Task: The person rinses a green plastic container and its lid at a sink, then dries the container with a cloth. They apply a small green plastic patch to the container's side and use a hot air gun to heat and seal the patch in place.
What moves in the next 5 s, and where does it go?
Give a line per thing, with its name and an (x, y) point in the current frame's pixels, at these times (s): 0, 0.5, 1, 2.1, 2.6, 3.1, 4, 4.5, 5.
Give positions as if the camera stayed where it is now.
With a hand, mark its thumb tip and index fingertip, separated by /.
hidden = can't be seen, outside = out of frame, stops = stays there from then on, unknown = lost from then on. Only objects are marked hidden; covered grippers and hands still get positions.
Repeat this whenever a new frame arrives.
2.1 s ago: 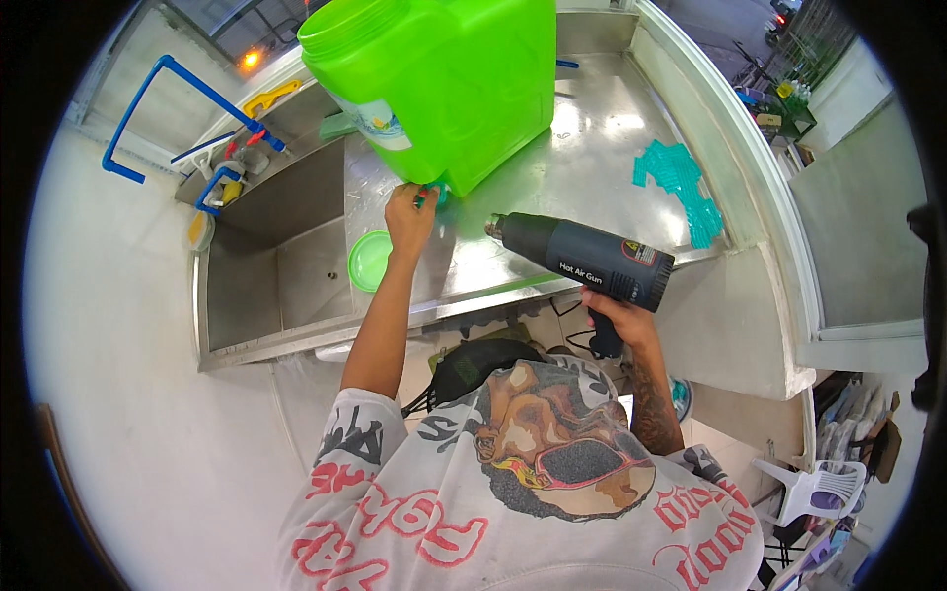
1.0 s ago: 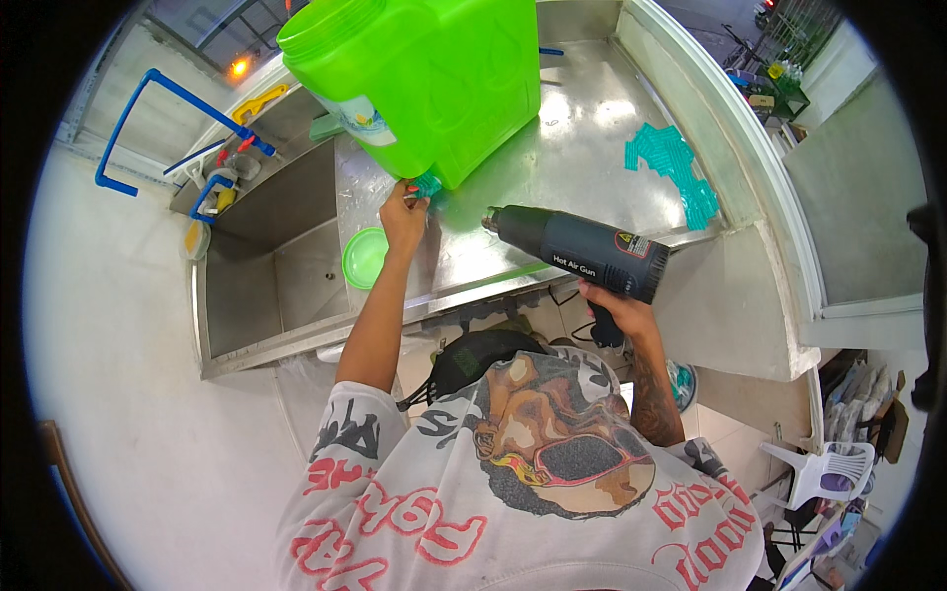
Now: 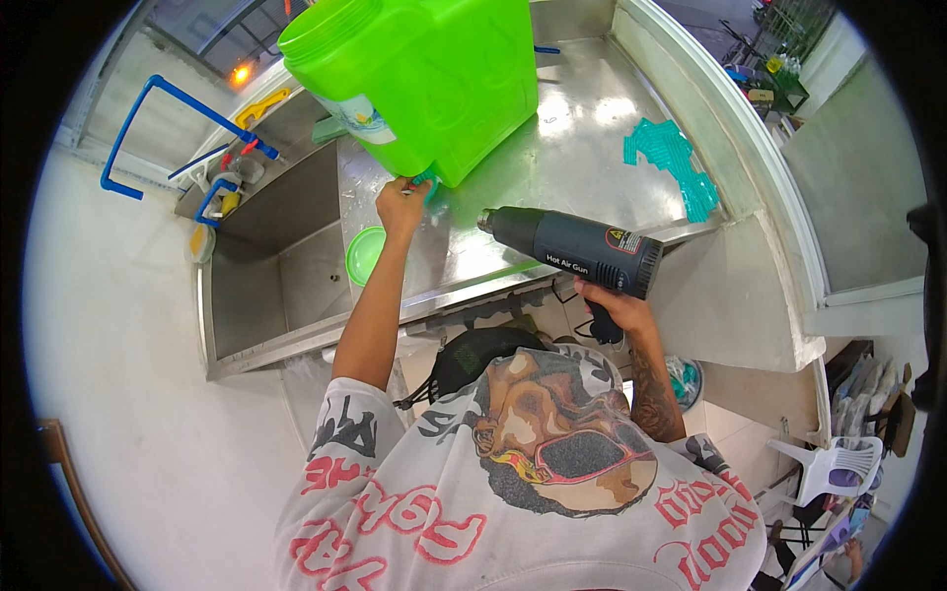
dark gray hot air gun: (574, 248) (576, 251) (571, 253) (542, 236) (536, 236) (537, 234) (525, 231) (522, 229) (514, 195)
left hand: (428, 183)/(414, 177) (423, 183)/(418, 175) (427, 179)/(420, 173) (411, 174)/(410, 178) (419, 175)/(418, 173) stops
right hand: (577, 285)/(583, 281) (578, 286)/(583, 282) (573, 291)/(577, 279) (542, 271)/(552, 247) (534, 278)/(548, 243) (533, 277)/(547, 244) (523, 277)/(540, 236) (520, 271)/(540, 229) (517, 234)/(525, 200)

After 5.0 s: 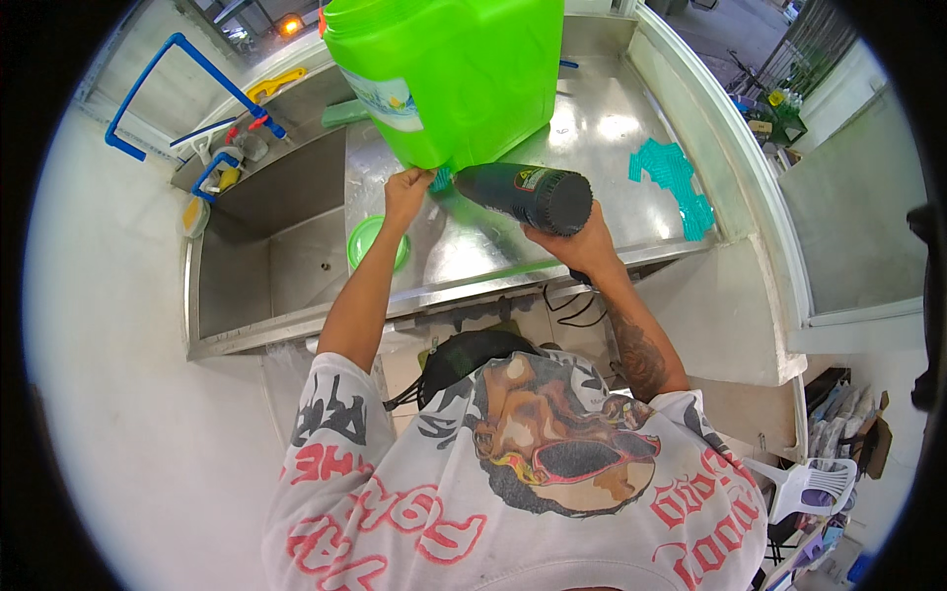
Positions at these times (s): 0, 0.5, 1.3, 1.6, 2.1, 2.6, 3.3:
dark gray hot air gun: (528, 197) (532, 204) (416, 172) (372, 139) (351, 139) (537, 234) (567, 237)
teal plastic seal: (441, 180) (447, 183) (460, 190) (458, 189) (454, 188) (460, 185) (442, 185)
left hand: (430, 173)/(434, 171) (435, 171)/(442, 174) (445, 167)/(462, 170) (381, 161)/(399, 168) (450, 203)/(443, 197) (455, 191)/(451, 176) (440, 182)/(427, 178)
right hand: (528, 234)/(537, 203) (525, 244)/(545, 208) (418, 212)/(432, 173) (375, 174)/(395, 153) (347, 173)/(367, 132) (529, 272)/(545, 267) (560, 268)/(571, 255)

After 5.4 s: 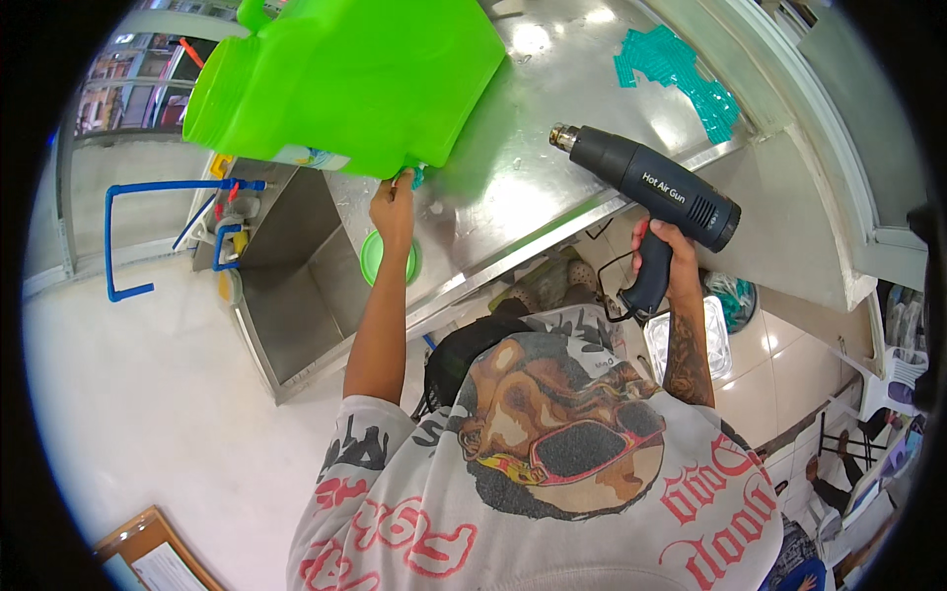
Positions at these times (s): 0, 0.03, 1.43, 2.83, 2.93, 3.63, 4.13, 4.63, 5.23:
dark gray hot air gun: (651, 185) (650, 183) (717, 367) (722, 254) (710, 217) (615, 126) (622, 132) (616, 115) (583, 116)
teal plastic seal: hidden hidden hidden (593, 41) (578, 49) (535, 51) (626, 43) (607, 31) (462, 191)
left hand: (405, 179)/(397, 172) (407, 177)/(401, 171) (697, 273)/(697, 273) (590, 45)/(592, 49) (563, 51)/(564, 53) (527, 52)/(504, 81) (635, 42)/(611, 45) (623, 22)/(612, 16) (429, 176)/(450, 168)
right hand: (656, 221)/(639, 228) (655, 221)/(639, 228) (680, 408)/(666, 389) (712, 300)/(691, 292) (704, 260)/(684, 256) (619, 148)/(609, 163) (593, 146)/(616, 172) (600, 131)/(643, 162) (468, 212)/(484, 191)

